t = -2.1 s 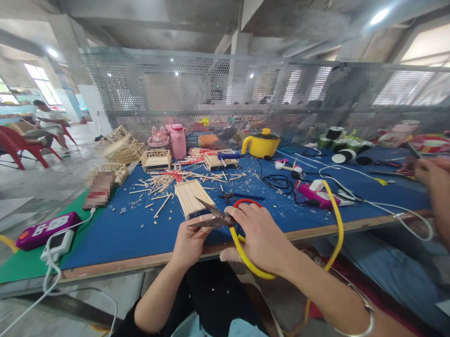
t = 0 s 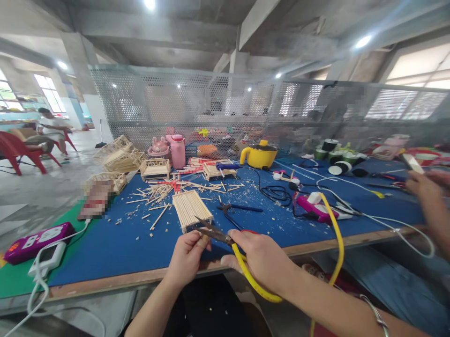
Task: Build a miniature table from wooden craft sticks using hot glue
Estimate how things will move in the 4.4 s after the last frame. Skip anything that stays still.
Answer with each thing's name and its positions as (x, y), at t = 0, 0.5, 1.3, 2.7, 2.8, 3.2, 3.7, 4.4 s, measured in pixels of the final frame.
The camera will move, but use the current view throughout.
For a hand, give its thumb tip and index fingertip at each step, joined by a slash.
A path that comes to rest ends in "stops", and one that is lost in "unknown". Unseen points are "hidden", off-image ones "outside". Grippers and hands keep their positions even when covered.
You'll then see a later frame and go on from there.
scissors with red and yellow handles: (231, 242) (253, 205) stops
short wooden stick: (202, 234) (213, 232) (202, 217) (199, 220) stops
left hand: (211, 232)/(209, 251) (213, 233)/(221, 232) (194, 218)/(197, 206) (188, 227)/(187, 221) stops
right hand: (225, 257)/(229, 241) (245, 215)/(253, 203) (206, 215)/(207, 216) (211, 216)/(209, 218) (210, 216)/(208, 218) (209, 219)/(208, 217) stops

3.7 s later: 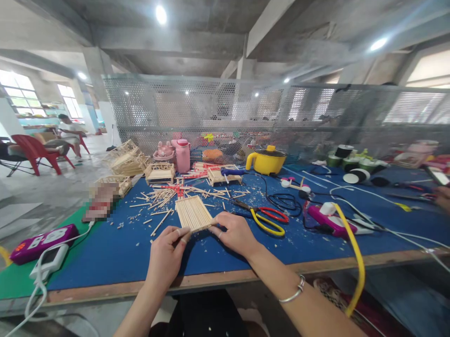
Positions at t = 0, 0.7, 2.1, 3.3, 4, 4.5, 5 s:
left hand: (186, 234)/(191, 230) (186, 233)/(191, 228) (186, 238)/(180, 221) (186, 232)/(184, 222) stops

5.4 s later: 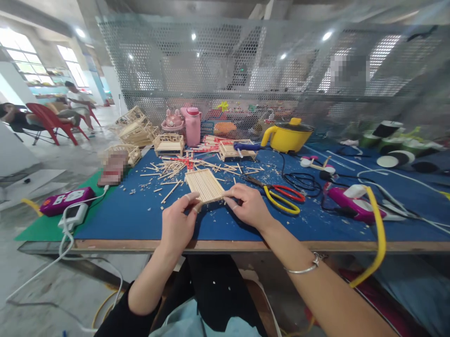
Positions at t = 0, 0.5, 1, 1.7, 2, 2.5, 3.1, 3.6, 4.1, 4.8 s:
left hand: (198, 204)/(199, 194) (198, 203)/(198, 193) (198, 205)/(193, 188) (197, 206)/(199, 196) (196, 209)/(196, 192) (203, 201)/(207, 192) (206, 200)/(213, 189) (204, 201)/(212, 188) (206, 203)/(213, 192) (205, 203)/(212, 192)

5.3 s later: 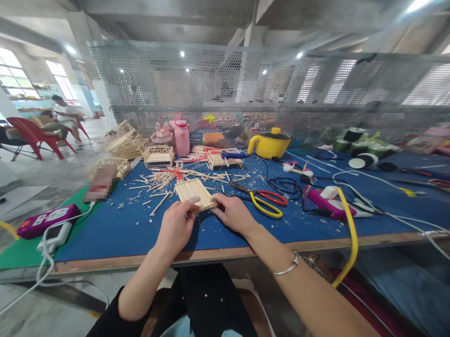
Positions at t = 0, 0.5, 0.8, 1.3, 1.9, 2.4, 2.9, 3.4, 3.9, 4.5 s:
left hand: (193, 211)/(199, 201) (193, 211)/(200, 199) (194, 213)/(198, 198) (187, 215)/(189, 212) (188, 214)/(190, 213) (190, 217)/(190, 212) (190, 214)/(191, 211) (189, 213)/(192, 213) (175, 221)/(172, 206) (195, 210)/(197, 210)

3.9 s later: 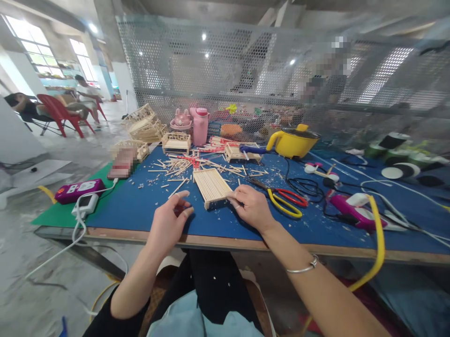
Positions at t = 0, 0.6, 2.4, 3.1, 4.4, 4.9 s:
short wooden stick: (218, 199) (222, 198) (191, 191) (196, 192) stops
blue hot glue gun: (253, 150) (253, 150) (271, 142) (266, 190) (238, 197) (237, 196)
left hand: (193, 207)/(191, 192) (215, 199)/(216, 200) (193, 193)/(196, 202) (192, 196)/(197, 197) stops
right hand: (230, 197)/(226, 197) (229, 198)/(226, 197) (265, 146)/(265, 140) (265, 197)/(267, 200) (239, 204)/(238, 202) (236, 202)/(236, 200)

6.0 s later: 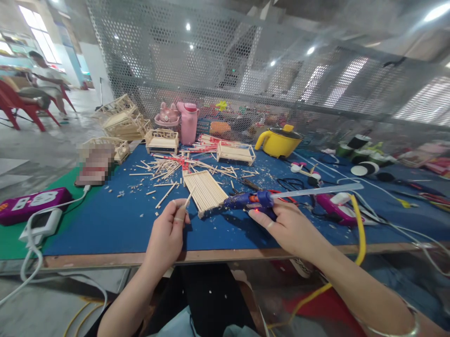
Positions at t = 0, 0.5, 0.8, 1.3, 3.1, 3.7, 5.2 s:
short wooden stick: (188, 200) (189, 199) (189, 198) (189, 199) (206, 211) (220, 206) (217, 208)
blue hot glue gun: (251, 201) (258, 200) (256, 201) (240, 204) (246, 149) stops
left hand: (185, 207)/(190, 206) (185, 207)/(190, 206) (186, 206)/(190, 205) (185, 207)/(190, 206) (197, 216)/(197, 208) (205, 207)/(198, 185) (201, 208)/(192, 191)
right hand: (251, 208)/(254, 214) (257, 208)/(261, 214) (256, 208)/(261, 215) (243, 211)/(241, 205) (238, 171)/(231, 162) (233, 201)/(227, 200) (232, 199)/(232, 201)

